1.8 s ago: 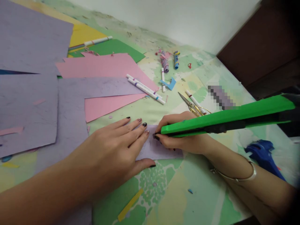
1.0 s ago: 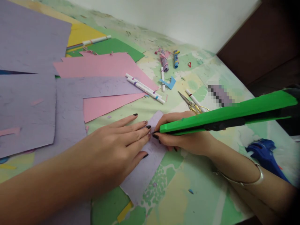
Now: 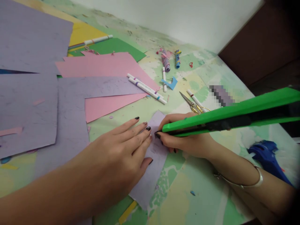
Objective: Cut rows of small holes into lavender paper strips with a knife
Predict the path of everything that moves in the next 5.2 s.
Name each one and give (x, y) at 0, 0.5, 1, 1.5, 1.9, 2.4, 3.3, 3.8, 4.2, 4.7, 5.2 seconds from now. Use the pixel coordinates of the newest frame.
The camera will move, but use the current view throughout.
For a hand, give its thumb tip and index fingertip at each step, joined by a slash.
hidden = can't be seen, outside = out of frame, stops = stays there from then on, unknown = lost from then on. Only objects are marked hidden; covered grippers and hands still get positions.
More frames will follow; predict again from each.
small lavender paper strip with holes: (152, 159) (161, 155) (162, 156) (161, 155) (161, 155) (161, 155) (160, 148) (162, 149) (160, 147) (160, 144) (160, 144)
left hand: (153, 155)/(156, 139) (152, 153)/(156, 142) (154, 161)/(155, 141) (157, 164)/(155, 141) (157, 164)/(155, 141) (157, 166)/(154, 141) (165, 165)/(151, 149) (155, 157)/(153, 132) (157, 157)/(152, 134) (158, 156)/(151, 137) (157, 157)/(150, 138)

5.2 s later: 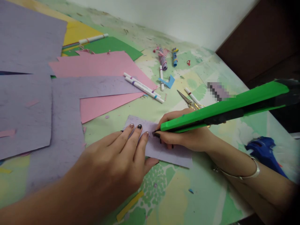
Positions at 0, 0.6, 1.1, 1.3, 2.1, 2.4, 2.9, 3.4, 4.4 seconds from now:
small lavender paper strip with holes: (157, 143) (156, 142) (156, 142) (156, 142) (149, 143) (149, 144) (151, 143) (157, 140) (152, 97)
green utility knife: (224, 109) (226, 109) (222, 105) (223, 104) (221, 109) (223, 107) (218, 106) (222, 106) (245, 118)
left hand: (155, 156)/(147, 137) (155, 154)/(147, 139) (148, 152)/(148, 135) (147, 154)/(148, 139) (144, 160)/(146, 156) (143, 159)/(145, 154) (154, 152)/(152, 143) (152, 134)/(150, 141) (108, 89)/(121, 90)
right hand: (156, 137)/(161, 138) (156, 138)/(161, 139) (157, 140)/(162, 137) (157, 131)/(163, 132) (155, 134)/(161, 135) (155, 135)/(161, 137) (158, 118)/(161, 123) (168, 103)/(169, 111) (210, 76)/(206, 74)

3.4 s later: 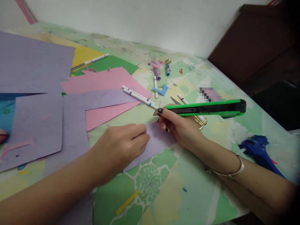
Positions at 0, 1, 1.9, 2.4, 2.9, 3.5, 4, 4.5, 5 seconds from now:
small lavender paper strip with holes: (151, 142) (144, 106) (135, 119) (135, 120) (136, 123) (138, 122) (136, 123) (134, 124) (132, 125)
green utility knife: (202, 109) (232, 119) (193, 163) (189, 166) (185, 171) (184, 170) (184, 169) (181, 171) (181, 173)
left hand: (145, 137)/(146, 144) (108, 102)/(118, 102) (134, 120)/(131, 96) (134, 119)/(128, 96) (136, 119)/(132, 95) (140, 130)/(137, 103) (139, 123)/(134, 100) (136, 115)/(135, 100) (131, 110)/(131, 100)
right hand: (159, 110)/(161, 116) (189, 86)/(190, 84) (146, 136)/(158, 130) (147, 136)/(157, 133) (145, 138)/(155, 138) (145, 138)/(155, 138) (145, 140)/(154, 138) (145, 141)/(153, 140) (144, 141)/(152, 143)

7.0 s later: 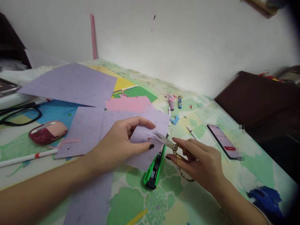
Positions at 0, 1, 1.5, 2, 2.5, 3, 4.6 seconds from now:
left hand: (152, 142)/(152, 128) (153, 147)/(155, 133) (154, 147)/(154, 132) (153, 148)/(155, 134) stops
right hand: (170, 153)/(172, 142) (178, 150)/(176, 141) (174, 152)/(175, 144) (178, 150)/(175, 143) (179, 148)/(177, 143) (177, 150)/(178, 153) (181, 149)/(179, 149)

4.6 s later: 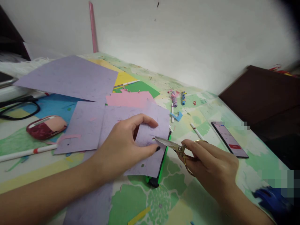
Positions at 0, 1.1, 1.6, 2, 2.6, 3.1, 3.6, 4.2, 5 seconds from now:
small lavender paper strip with holes: hidden (150, 148) (149, 150) (149, 151) (149, 150) (160, 141) (154, 127) (153, 124) (155, 125)
gold-handled scissors: (180, 149) (181, 148) (180, 150) (181, 151) (183, 147) (183, 148) (183, 149) (185, 153) (190, 148)
right hand: (185, 147)/(184, 147) (188, 143)/(185, 145) (184, 146)/(183, 148) (185, 144)/(183, 148) (183, 145)/(183, 146) (189, 151)/(184, 150) (180, 150)/(184, 147) (177, 153)/(182, 154) (183, 147)/(188, 150)

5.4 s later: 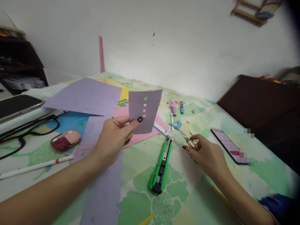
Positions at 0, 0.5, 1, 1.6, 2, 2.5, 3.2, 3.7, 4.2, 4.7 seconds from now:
small lavender paper strip with holes: (144, 112) (153, 134) (162, 155) (167, 158) (166, 158) (166, 157) (164, 161) (157, 158) (157, 162) (165, 172)
green utility knife: (161, 164) (161, 164) (187, 180) (187, 186) (187, 186) (187, 186) (187, 186) (184, 169) (216, 143) (197, 139)
gold-handled scissors: (188, 140) (192, 146) stops
left hand: (147, 118)/(140, 127) (155, 133)/(147, 140) (169, 149)/(169, 142) (170, 163)/(173, 153) (169, 160)/(171, 149) (170, 160)/(171, 150) (172, 160)/(170, 156) (165, 149)/(160, 146) (159, 162)/(156, 168) outside/(174, 190)
right hand: (187, 143)/(190, 141) (173, 169)/(154, 162) (175, 165)/(169, 165) (174, 167)/(176, 176) (174, 166)/(172, 172) (173, 165)/(172, 173) (172, 167)/(172, 176) (185, 153)/(171, 154) (193, 138)/(199, 135) (187, 141)/(192, 143)

